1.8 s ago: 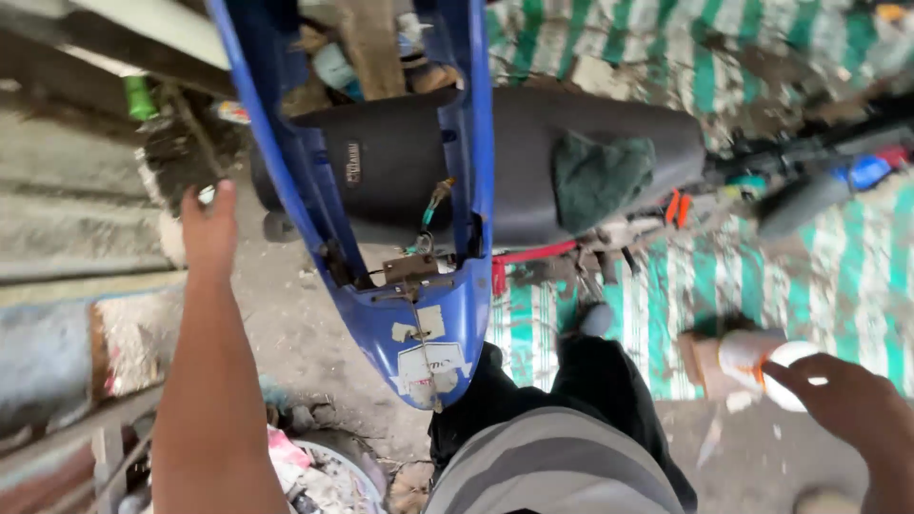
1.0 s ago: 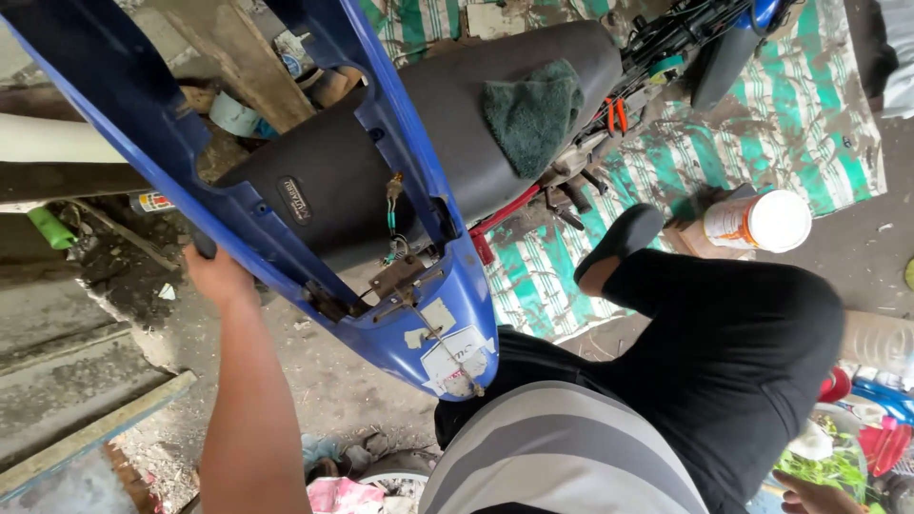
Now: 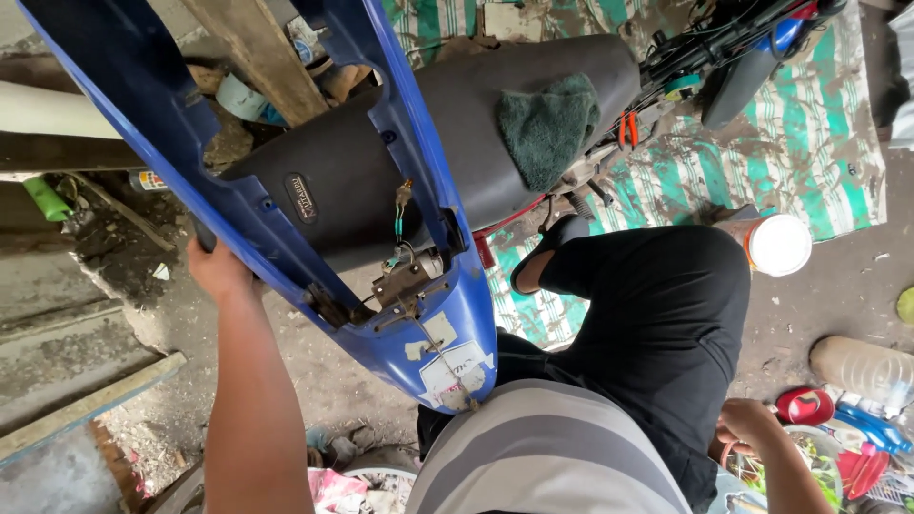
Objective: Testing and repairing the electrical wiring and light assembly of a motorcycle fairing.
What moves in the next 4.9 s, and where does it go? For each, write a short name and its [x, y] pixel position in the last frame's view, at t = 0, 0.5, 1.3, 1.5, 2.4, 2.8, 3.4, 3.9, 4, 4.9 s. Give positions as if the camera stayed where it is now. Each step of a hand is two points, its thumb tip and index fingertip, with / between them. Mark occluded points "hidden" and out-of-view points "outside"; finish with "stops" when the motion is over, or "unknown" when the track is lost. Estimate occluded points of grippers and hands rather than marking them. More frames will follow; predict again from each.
left hand: [222, 225]/[215, 223] [227, 233]/[218, 227] [223, 230]/[223, 229] [225, 232]/[227, 235] [223, 223]/[220, 223] [221, 226]/[223, 233] [222, 213]/[199, 228] [226, 231]/[198, 241] [226, 233]/[198, 242] [228, 219]/[198, 223]
right hand: [722, 416]/[710, 417] [723, 388]/[716, 395] [714, 362]/[710, 363] [703, 347]/[711, 364] [718, 394]/[715, 396] [766, 330]/[767, 323] [428, 302]/[483, 230] [406, 312]/[463, 238] [397, 316]/[455, 240] [411, 285]/[461, 244]

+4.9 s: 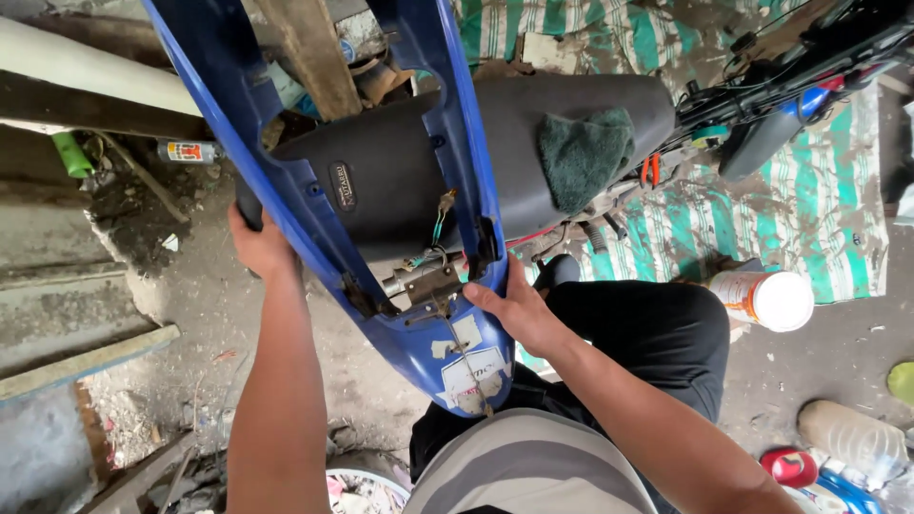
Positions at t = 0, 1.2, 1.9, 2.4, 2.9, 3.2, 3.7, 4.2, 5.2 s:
blue motorcycle tail fairing: [448, 320] [442, 328] [460, 327] [461, 321] [465, 323] [467, 320] [469, 325] [460, 335] [485, 318]
right hand: [448, 288]/[492, 256] [453, 287]/[484, 272] [469, 281]/[493, 274] [471, 280]/[495, 276] [478, 280]/[498, 277] [482, 276]/[500, 274] [482, 279]/[501, 277] [476, 293]/[496, 283] [492, 270]/[506, 268]

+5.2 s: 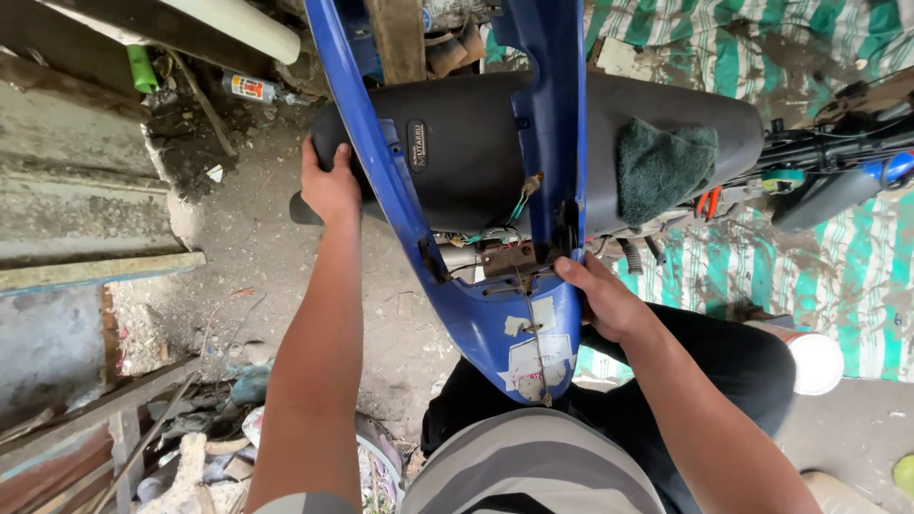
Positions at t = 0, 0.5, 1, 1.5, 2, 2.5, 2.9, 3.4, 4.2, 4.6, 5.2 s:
blue motorcycle tail fairing: [528, 300] [524, 298] [521, 302] [499, 301] [529, 300] [541, 294] [541, 288] [521, 288] stops
small bulb socket with green wires: [530, 186] [530, 186] [530, 186] [530, 186] [530, 186] [530, 186] [530, 186] [530, 186] [540, 190] [545, 228] [551, 241]
left hand: [341, 144]/[309, 133] [342, 144]/[309, 134] [340, 146]/[307, 137] [330, 148]/[297, 143] [334, 139]/[301, 131] [339, 137]/[310, 127] [330, 306]/[327, 299] [319, 191]/[328, 175] [530, 191]/[549, 191] [547, 212]/[542, 222] [556, 232]/[540, 230]
right hand: [553, 253]/[558, 257] [551, 255]/[557, 263] [548, 253]/[553, 264] [524, 268]/[540, 265] [555, 251]/[566, 252] [562, 249]/[551, 258] [561, 243]/[559, 244] [649, 264]/[668, 258] [569, 425]/[580, 422] [541, 407]/[558, 407] [513, 412]/[529, 415]

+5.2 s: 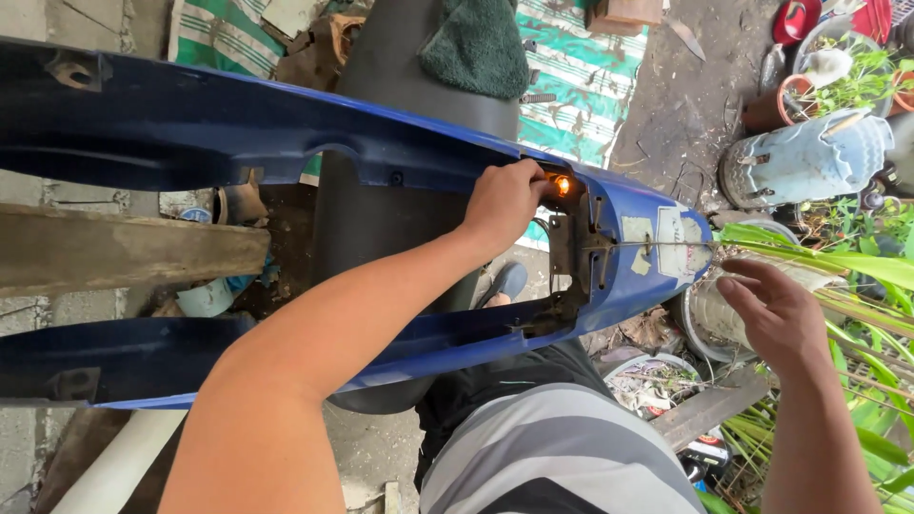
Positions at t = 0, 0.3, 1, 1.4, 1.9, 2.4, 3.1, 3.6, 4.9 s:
left hand: [549, 180]/[539, 195] [541, 194]/[548, 193] [533, 191]/[527, 206] [529, 189]/[532, 202] [526, 188]/[527, 201] [523, 188]/[532, 197] [541, 198]/[524, 221] [536, 195]/[529, 213] [539, 210]/[539, 206]
right hand: [724, 282]/[724, 262] [715, 275]/[714, 257] [699, 259]/[692, 227] [693, 254]/[681, 231] [690, 255]/[680, 231] [689, 253]/[680, 228] [702, 242]/[684, 229] stops

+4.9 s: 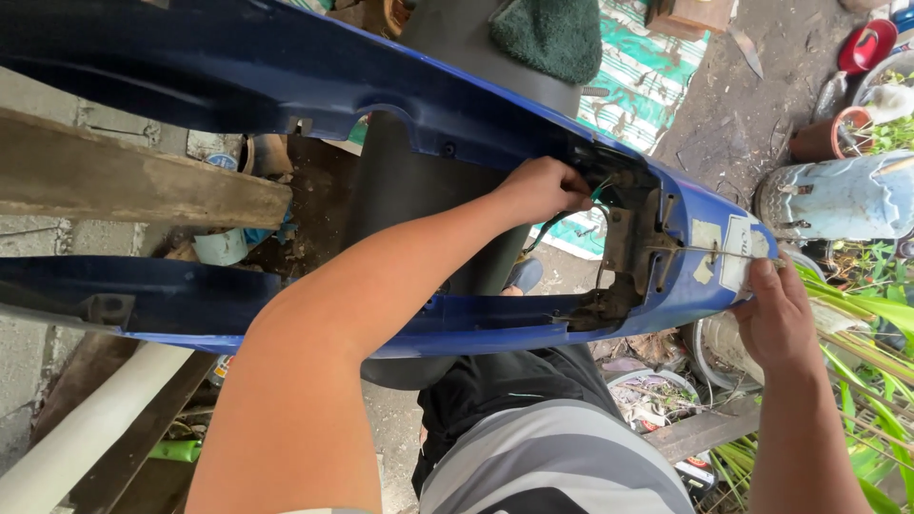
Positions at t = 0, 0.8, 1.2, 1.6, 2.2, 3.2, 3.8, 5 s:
blue motorcycle tail fairing: [680, 248] [691, 249] [692, 250] [694, 249] [695, 248] [700, 246] [701, 245] [676, 256]
left hand: [593, 206]/[591, 202] [612, 195]/[606, 204] [602, 199]/[595, 212] [599, 198]/[596, 202] [618, 195]/[592, 215] [587, 195]/[599, 200] [580, 219]/[597, 205] [581, 229]/[591, 200]
right hand: [762, 262]/[741, 248] [768, 255]/[748, 255] [771, 259]/[756, 269] [773, 259]/[753, 260] [769, 258]/[733, 261] [772, 256]/[749, 271] [775, 257]/[752, 285] [680, 140]/[639, 161]

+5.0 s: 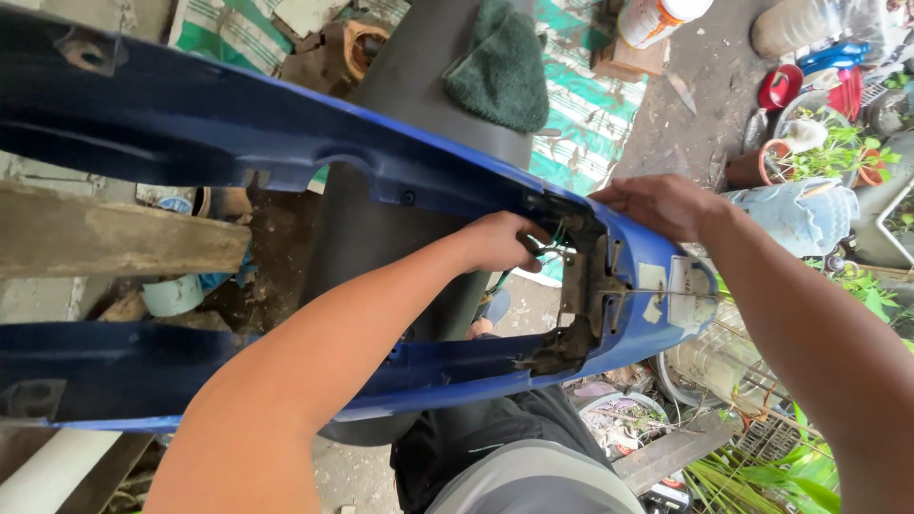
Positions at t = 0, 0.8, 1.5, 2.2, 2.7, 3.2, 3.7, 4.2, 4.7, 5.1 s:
left hand: [540, 271]/[548, 242] [546, 255]/[553, 242] [572, 237]/[559, 247] [572, 237]/[557, 248] [574, 239]/[559, 247] [575, 239]/[556, 248] [572, 239]/[560, 247] [562, 225]/[535, 254] [561, 221]/[535, 250] [559, 229]/[556, 240]
right hand: [624, 184]/[590, 203] [619, 200]/[600, 211] [613, 202]/[602, 216] [619, 204]/[604, 218] [613, 203]/[602, 214] [620, 206]/[610, 218] [611, 203]/[603, 213] [612, 204]/[603, 215] [619, 205]/[600, 217] [612, 204]/[595, 218]

